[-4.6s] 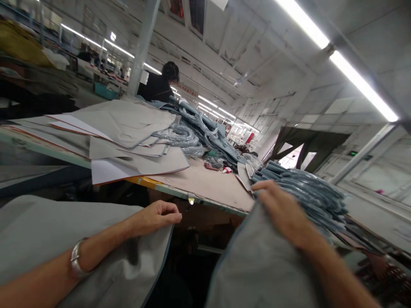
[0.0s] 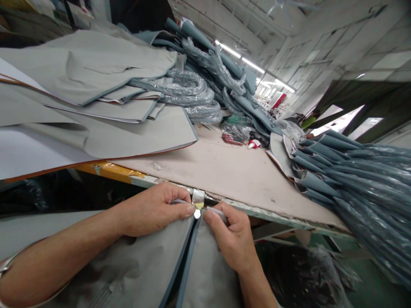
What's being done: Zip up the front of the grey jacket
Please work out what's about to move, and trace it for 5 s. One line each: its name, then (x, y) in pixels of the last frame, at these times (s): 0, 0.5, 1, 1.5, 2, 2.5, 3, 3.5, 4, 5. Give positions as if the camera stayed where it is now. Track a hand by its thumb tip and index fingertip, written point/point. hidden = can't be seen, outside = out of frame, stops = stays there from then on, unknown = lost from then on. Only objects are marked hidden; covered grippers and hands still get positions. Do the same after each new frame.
left hand: (196, 211)/(183, 219) (200, 221)/(190, 221) (195, 225)/(186, 225) (198, 222)/(189, 221) (200, 220)/(189, 220) (202, 217)/(188, 218) (196, 221)/(186, 226) (196, 220)/(188, 223) (197, 216)/(188, 218) (198, 222)/(190, 221)
right hand: (207, 211)/(210, 228) (201, 220)/(208, 230) (200, 220)/(209, 231) (200, 219)/(209, 229) (201, 217)/(208, 227) (200, 216)/(208, 226) (199, 221)/(211, 230) (200, 220)/(209, 228) (200, 214)/(208, 226) (198, 221)/(208, 229)

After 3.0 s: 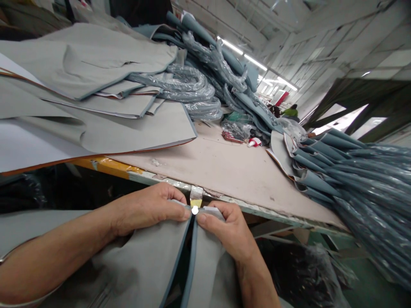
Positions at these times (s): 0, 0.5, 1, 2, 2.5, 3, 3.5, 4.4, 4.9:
grey jacket with blue zipper: (159, 260) (159, 261) (161, 254) (160, 256) (159, 258) (160, 257) (163, 253) (163, 248) (163, 246)
left hand: (193, 217)/(183, 222) (193, 216)/(186, 219) (194, 212)/(185, 214) (195, 218)/(188, 217) (192, 222)/(188, 219) (193, 221)/(187, 220) (197, 215)/(189, 214) (194, 205)/(183, 214) (203, 190)/(193, 199)
right hand: (197, 217)/(208, 227) (197, 216)/(207, 225) (198, 210)/(206, 223) (195, 217)/(205, 225) (196, 221)/(207, 229) (195, 218)/(205, 225) (196, 213)/(206, 223) (204, 209)/(208, 219) (213, 193)/(214, 206)

